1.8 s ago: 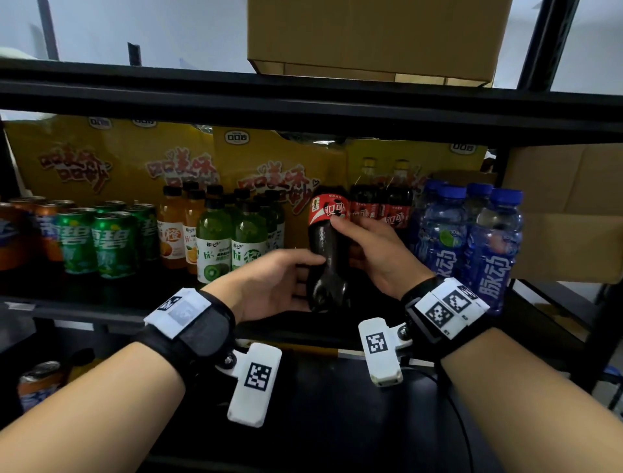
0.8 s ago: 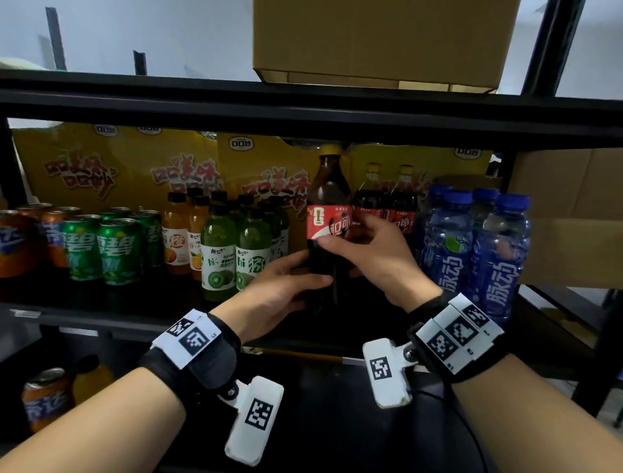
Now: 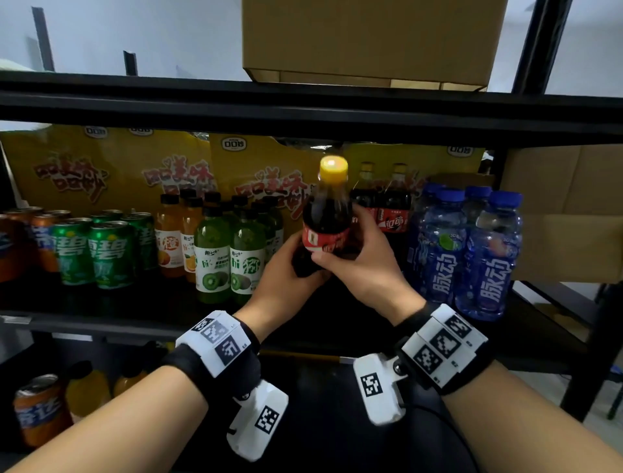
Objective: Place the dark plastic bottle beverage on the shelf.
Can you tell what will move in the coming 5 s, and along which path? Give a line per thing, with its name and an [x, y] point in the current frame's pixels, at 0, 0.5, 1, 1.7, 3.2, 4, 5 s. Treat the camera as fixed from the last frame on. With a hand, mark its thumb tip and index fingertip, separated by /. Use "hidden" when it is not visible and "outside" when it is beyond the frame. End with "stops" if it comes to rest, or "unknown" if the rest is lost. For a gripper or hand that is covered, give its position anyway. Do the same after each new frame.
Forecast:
dark cola bottle with red label and yellow cap: [326, 234] [318, 230] [309, 226] stops
dark cola bottle with red label and yellow cap: [364, 206] [364, 206] [364, 206] [364, 206] [340, 232] stops
left hand: [330, 267]/[323, 233] [312, 308]/[304, 289] [316, 311]/[318, 297] [323, 306]/[323, 294] [354, 263]/[349, 242] [351, 272]/[332, 241] [347, 266]/[338, 245]
right hand: [312, 251]/[334, 205] [304, 233]/[323, 208] [298, 231]/[312, 209] [331, 213]/[336, 200] [335, 168]/[343, 179] [315, 220]/[327, 206] [324, 221]/[333, 207]

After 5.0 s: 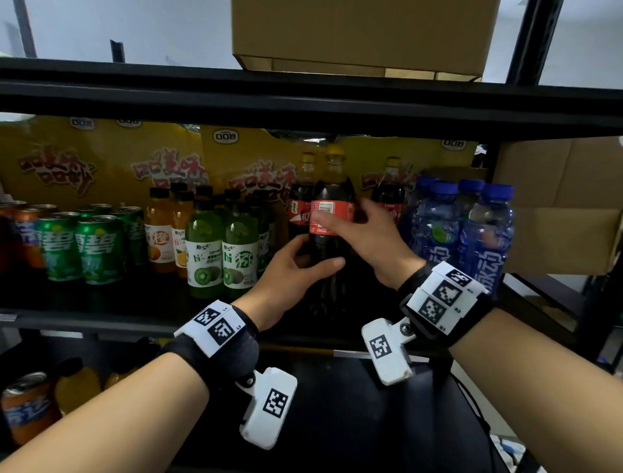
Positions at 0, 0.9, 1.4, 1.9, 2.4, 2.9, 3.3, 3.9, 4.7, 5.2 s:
dark cola bottle with red label and yellow cap: [331, 229] [334, 235] [335, 236] [334, 229] [343, 224] [350, 250] [347, 254] [334, 243] [305, 230] [300, 228]
left hand: [340, 260]/[331, 238] [339, 271]/[346, 261] [340, 284]/[341, 257] [339, 271]/[338, 251] [332, 260]/[343, 249] [341, 220]/[359, 247] [346, 246]/[352, 258] [329, 269]/[326, 221] [298, 277]/[286, 247] [296, 308]/[285, 306]
right hand: [317, 214]/[327, 200] [325, 215]/[335, 206] [318, 223]/[341, 199] [320, 219]/[335, 203] [332, 203]/[346, 193] [357, 224]/[339, 240] [359, 212]/[336, 242] [316, 273]/[336, 217] [288, 248]/[306, 222] [280, 254]/[293, 239]

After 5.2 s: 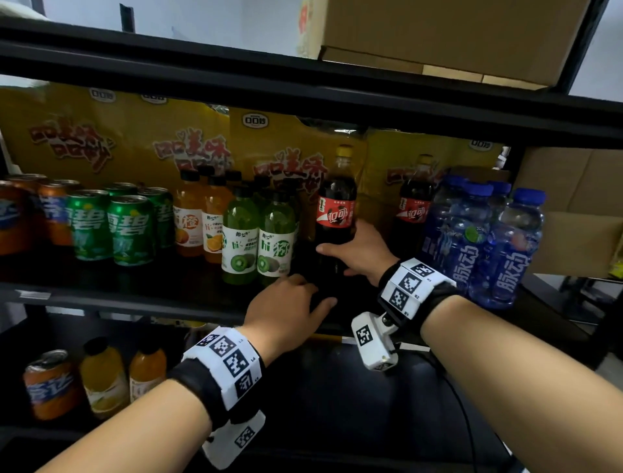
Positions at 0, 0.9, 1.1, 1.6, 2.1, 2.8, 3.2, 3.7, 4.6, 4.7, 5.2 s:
dark cola bottle with red label and yellow cap: [413, 215] [413, 215] [410, 216] [400, 214] [393, 221] [394, 231] [386, 234] [386, 233] [389, 224] [390, 225] [389, 229]
left hand: [333, 297]/[316, 295] [391, 301]/[376, 288] [395, 299]/[378, 285] [395, 299]/[385, 288] [411, 262]/[388, 241] [401, 267]/[397, 248] [399, 260]/[396, 251] [403, 270]/[384, 242] [404, 273]/[389, 247] [405, 278]/[386, 247] [393, 264]/[382, 244]
right hand: [315, 245]/[329, 230] [398, 219]/[408, 199] [401, 197]/[417, 173] [403, 180]/[419, 168] [407, 163]/[410, 164] [393, 211]/[400, 199] [392, 219]/[403, 205] [383, 230]/[400, 213] [391, 220]/[401, 211] [389, 222]/[397, 211] [386, 225]/[394, 211]

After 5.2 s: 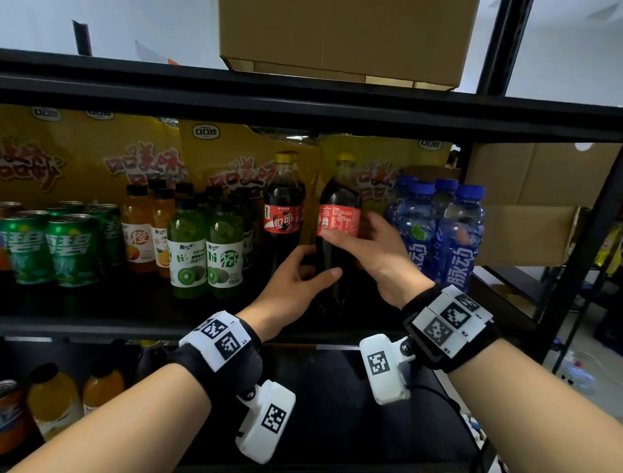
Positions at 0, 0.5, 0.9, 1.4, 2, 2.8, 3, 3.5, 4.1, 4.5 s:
dark cola bottle with red label and yellow cap: [339, 232] [341, 237] [342, 228] [346, 249] [343, 250] [341, 238] [335, 245] [336, 224] [325, 222] [318, 219]
left hand: [337, 267]/[326, 248] [342, 279]/[336, 256] [345, 270]/[335, 248] [348, 265]/[354, 273] [338, 212]/[356, 257] [337, 269]/[335, 238] [329, 263]/[332, 233] [292, 237]/[259, 196] [294, 260]/[275, 230] [294, 258]/[279, 233]
right hand: [323, 230]/[337, 214] [328, 232]/[344, 218] [330, 222]/[341, 210] [341, 213]/[347, 227] [353, 229]/[340, 269] [319, 263]/[340, 213] [319, 270]/[337, 219] [313, 229]/[334, 206] [310, 242]/[312, 227] [305, 238]/[302, 228]

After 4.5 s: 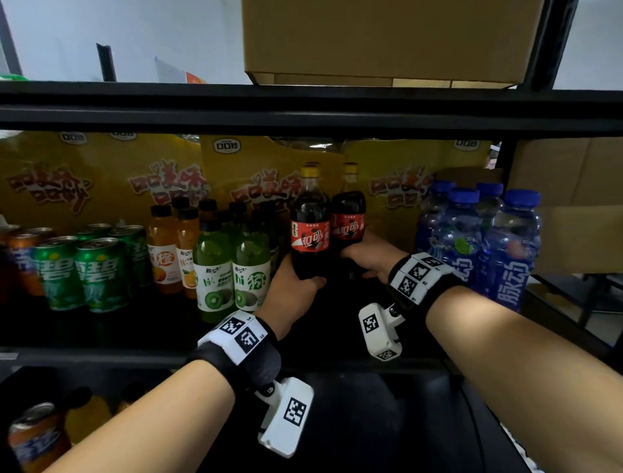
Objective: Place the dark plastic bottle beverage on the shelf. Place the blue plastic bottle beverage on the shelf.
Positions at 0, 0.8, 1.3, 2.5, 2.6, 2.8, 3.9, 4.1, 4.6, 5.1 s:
blue drink bottle with lime label: [455, 245] [455, 245] [455, 245] [423, 266] [418, 268] [409, 264] [417, 262] [414, 261] [408, 262] [414, 252]
left hand: [324, 276]/[307, 249] [336, 321]/[320, 295] [410, 328]/[395, 296] [433, 302]/[411, 276] [428, 301]/[412, 287] [425, 300]/[404, 280] [427, 306]/[400, 283] [423, 295]/[403, 281] [413, 284]/[396, 278] [417, 298]/[392, 259]
right hand: [334, 253]/[331, 243] [373, 307]/[380, 282] [475, 323]/[480, 306] [428, 273]/[422, 266] [428, 268]/[414, 265] [414, 277]/[405, 267] [433, 281]/[415, 268] [438, 278]/[419, 267] [430, 290]/[414, 269] [433, 274]/[415, 265]

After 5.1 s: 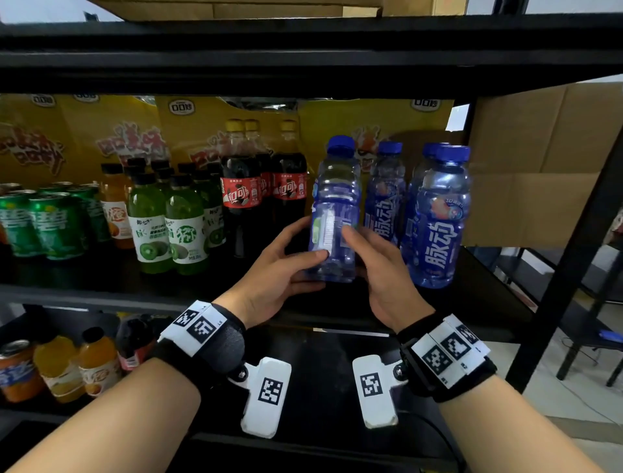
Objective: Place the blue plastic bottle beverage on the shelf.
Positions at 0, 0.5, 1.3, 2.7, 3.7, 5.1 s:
blue drink bottle with lime label: [335, 210] [338, 209] [335, 216] [342, 236] [341, 228] [330, 200]
left hand: [325, 253]/[315, 217] [324, 252]/[329, 244] [322, 247]/[327, 240] [339, 207]/[349, 232] [342, 235]/[334, 189] [310, 280]/[303, 270]
right hand: [344, 230]/[336, 223] [346, 233]/[350, 225] [346, 230]/[337, 226] [345, 194]/[334, 211] [326, 256]/[354, 197] [325, 198]/[339, 190]

